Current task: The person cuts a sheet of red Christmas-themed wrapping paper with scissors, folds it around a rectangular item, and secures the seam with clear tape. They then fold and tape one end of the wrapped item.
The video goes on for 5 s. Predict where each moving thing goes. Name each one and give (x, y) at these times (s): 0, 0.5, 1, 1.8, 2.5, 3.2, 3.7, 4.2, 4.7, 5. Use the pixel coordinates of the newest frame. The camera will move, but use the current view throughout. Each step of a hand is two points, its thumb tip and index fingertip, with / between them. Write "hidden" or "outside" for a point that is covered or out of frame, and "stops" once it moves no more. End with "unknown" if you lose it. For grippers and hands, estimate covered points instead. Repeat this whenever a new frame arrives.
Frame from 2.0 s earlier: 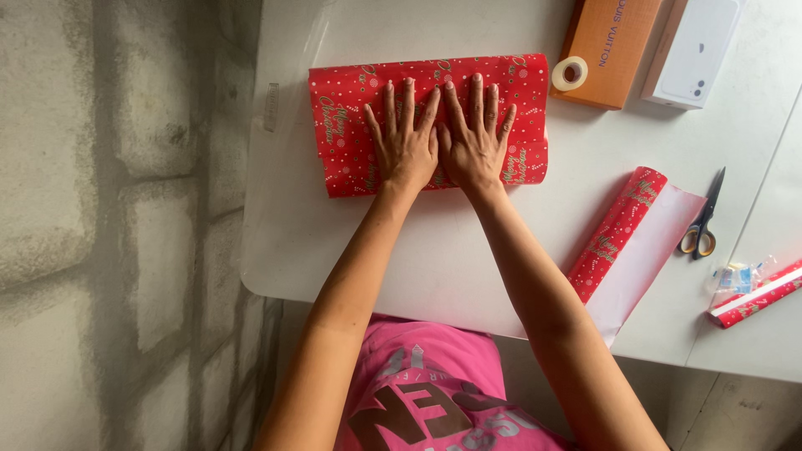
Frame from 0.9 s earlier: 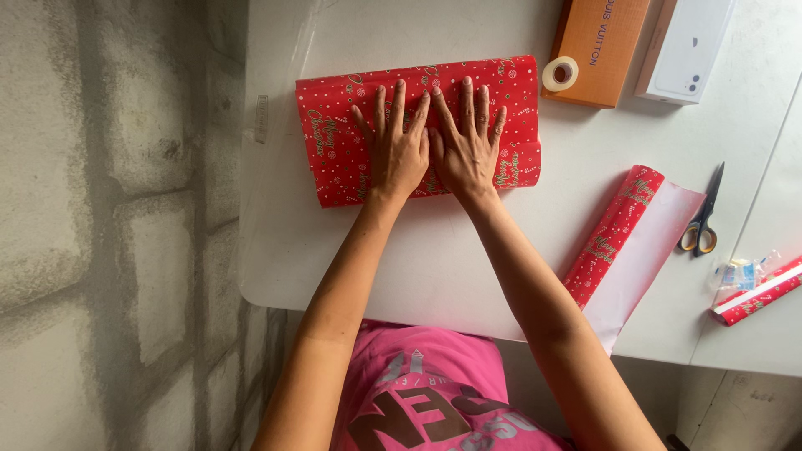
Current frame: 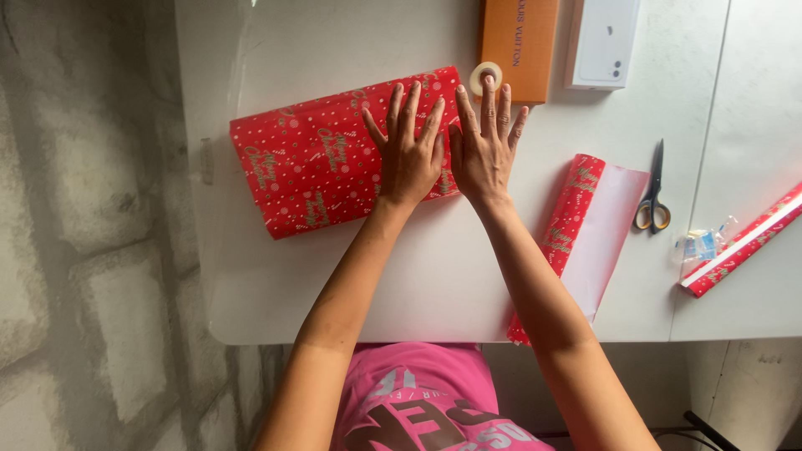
roll of clear tape: (485, 79) (480, 89) (478, 92) (498, 136) (473, 183) (467, 197) (455, 210) (451, 215) (446, 217) (444, 219)
left hand: (441, 133)/(443, 98) (479, 108)/(483, 100) (480, 104)/(480, 99) (495, 159)/(502, 142) (474, 205)/(478, 191) (464, 220)/(467, 204) (467, 228)/(457, 221) (464, 232)/(452, 229) stops
right hand: (452, 125)/(462, 86) (490, 116)/(491, 86) (492, 113)/(489, 86) (508, 162)/(506, 134) (503, 192)/(499, 173) (491, 205)/(495, 199) (479, 225)/(483, 222) (476, 231)/(479, 226) (470, 231)/(476, 226) (468, 232)/(473, 228)

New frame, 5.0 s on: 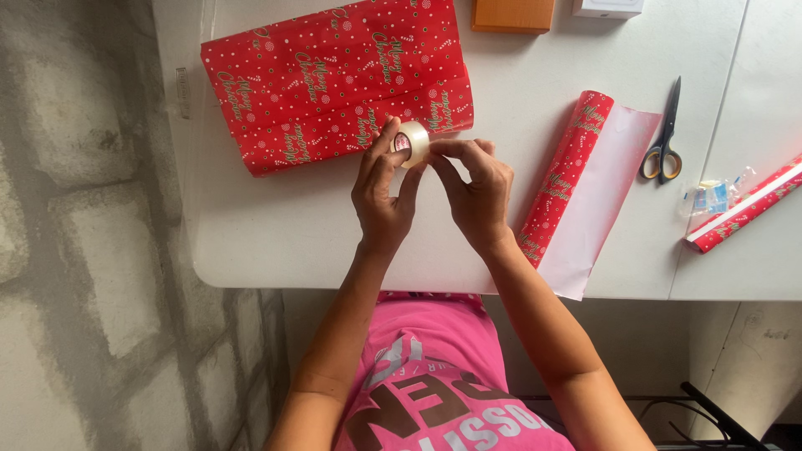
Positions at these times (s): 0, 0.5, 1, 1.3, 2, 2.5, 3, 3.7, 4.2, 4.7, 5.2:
roll of clear tape: (409, 144) (409, 148) (409, 150) (411, 152) (405, 147) (406, 151) (411, 156) (407, 160) (404, 170) (398, 177) (394, 177)
left hand: (423, 160)/(411, 154) (422, 164)/(410, 159) (423, 166)/(411, 159) (421, 167)/(412, 158) (417, 162)/(407, 157) (419, 164)/(408, 159) (420, 171)/(410, 163) (424, 168)/(406, 169) (422, 171)/(403, 177) (421, 175)/(398, 188) (415, 172)/(394, 182)
right hand: (431, 154)/(436, 148) (431, 161)/(436, 153) (433, 160)/(437, 156) (425, 165)/(439, 157) (429, 158)/(434, 148) (431, 156)/(434, 152) (426, 167)/(441, 161) (431, 164)/(439, 158) (429, 166)/(434, 159) (424, 168)/(433, 163) (424, 162)/(433, 159)

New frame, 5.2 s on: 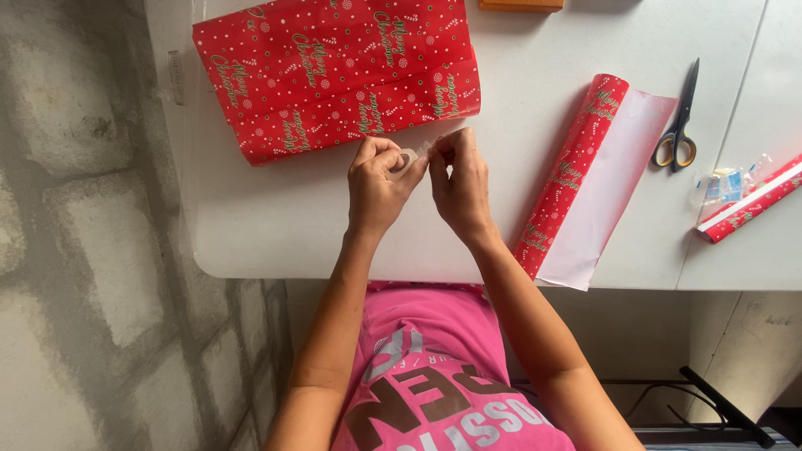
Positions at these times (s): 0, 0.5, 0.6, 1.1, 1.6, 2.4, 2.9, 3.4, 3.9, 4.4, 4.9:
roll of clear tape: (402, 164) (392, 160) (390, 161) (375, 159) (354, 144) (344, 112) (344, 94) (345, 89) stops
left hand: (425, 160)/(402, 170) (409, 159)/(388, 169) (407, 158)/(385, 169) (394, 152)/(374, 163) (376, 139)/(350, 152) (361, 103)/(340, 115) (362, 86)/(339, 95) (358, 79)/(341, 86) stops
right hand: (434, 149)/(444, 146) (424, 146)/(429, 132) (423, 144)/(427, 133) (417, 141)/(426, 129) (402, 120)/(416, 112) (402, 88)/(418, 86) (401, 73)/(416, 70) (399, 69)/(411, 69) stops

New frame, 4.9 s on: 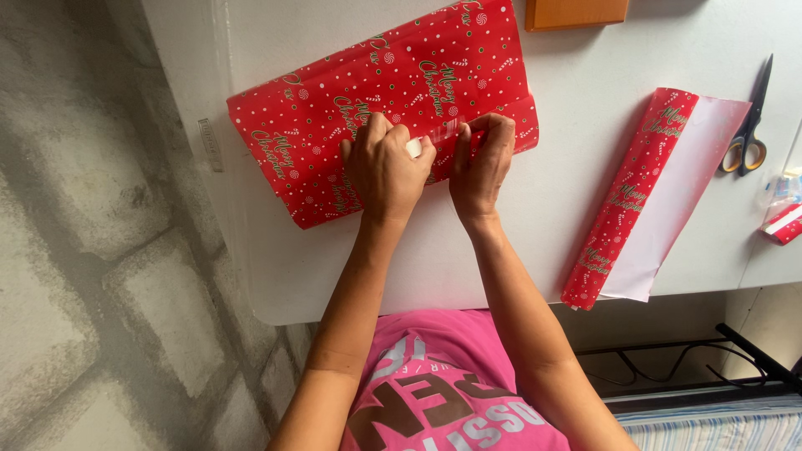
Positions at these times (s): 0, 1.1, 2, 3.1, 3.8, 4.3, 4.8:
left hand: (424, 138)/(406, 149) (422, 135)/(407, 145) (419, 137)/(405, 145) (424, 135)/(406, 143) (423, 134)/(399, 140) (431, 151)/(394, 133) (433, 156)/(394, 131)
right hand: (465, 123)/(476, 123) (463, 123)/(475, 123) (461, 124)/(477, 125) (457, 143)/(449, 122) (467, 155)/(450, 121) (467, 156)/(449, 122) (473, 158)/(455, 122)

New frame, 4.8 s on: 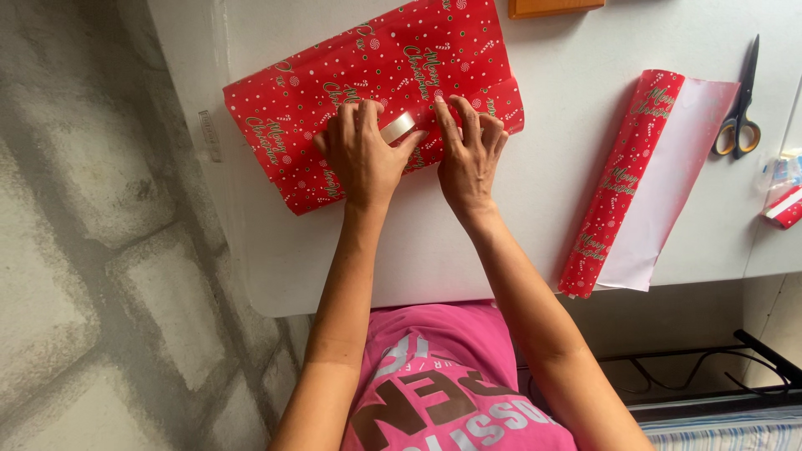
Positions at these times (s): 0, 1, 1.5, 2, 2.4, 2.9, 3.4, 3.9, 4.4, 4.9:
roll of clear tape: (397, 128) (441, 100) stops
black scissors with yellow-lined handles: (743, 105) (743, 105) (743, 105) (743, 105) (743, 105) (757, 84) (769, 87) outside (750, 100) (632, 113)
left hand: (420, 133)/(380, 108) (586, 166)/(572, 122) (711, 181)/(719, 138) (795, 156)/outside (776, 117)/(791, 80) (750, 118)/(747, 86) (762, 122)/(759, 104) (793, 132)/outside (740, 149)/(749, 115) (635, 159)/(631, 129)
right hand: (461, 135)/(439, 98) (607, 163)/(616, 124) (718, 175)/(762, 134) (797, 141)/outside (782, 109)/outside (757, 112)/(788, 95) (761, 120)/(791, 101) outside (739, 144)/(776, 121) (637, 151)/(665, 127)

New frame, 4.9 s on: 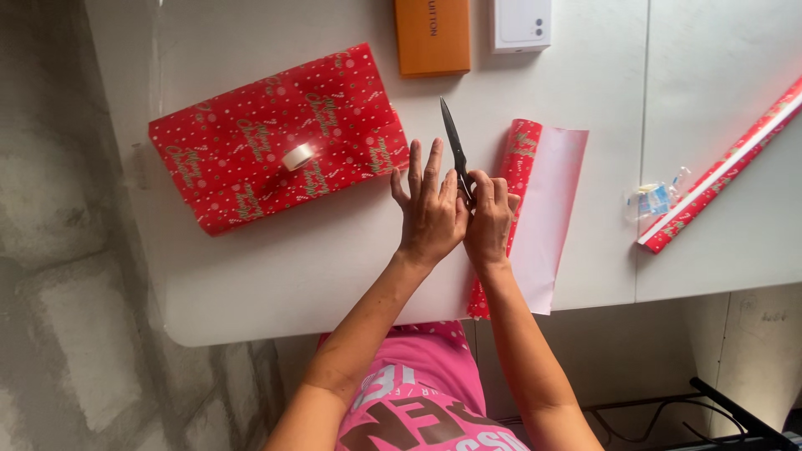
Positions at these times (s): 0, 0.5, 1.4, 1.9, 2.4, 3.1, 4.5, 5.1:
roll of clear tape: (298, 157) (298, 157) (265, 157) (262, 154) (262, 150) (259, 153) (259, 155) (242, 158)
black scissors with yellow-lined handles: (459, 162) (400, 168) (329, 188) (326, 190) (325, 191) (319, 188) (321, 190) (324, 183)
left hand: (458, 197)/(451, 173) (399, 198)/(392, 181) (305, 181)/(303, 171) (283, 171)/(291, 161) (276, 166)/(282, 161) (271, 168)/(275, 160) (269, 172)/(275, 167) (254, 179)/(262, 173)
right hand: (464, 191)/(473, 171) (403, 196)/(416, 181) (341, 220)/(346, 202) (337, 221)/(342, 201) (336, 221)/(342, 202) (333, 213)/(336, 197) (330, 204)/(334, 196) (335, 207)/(341, 193)

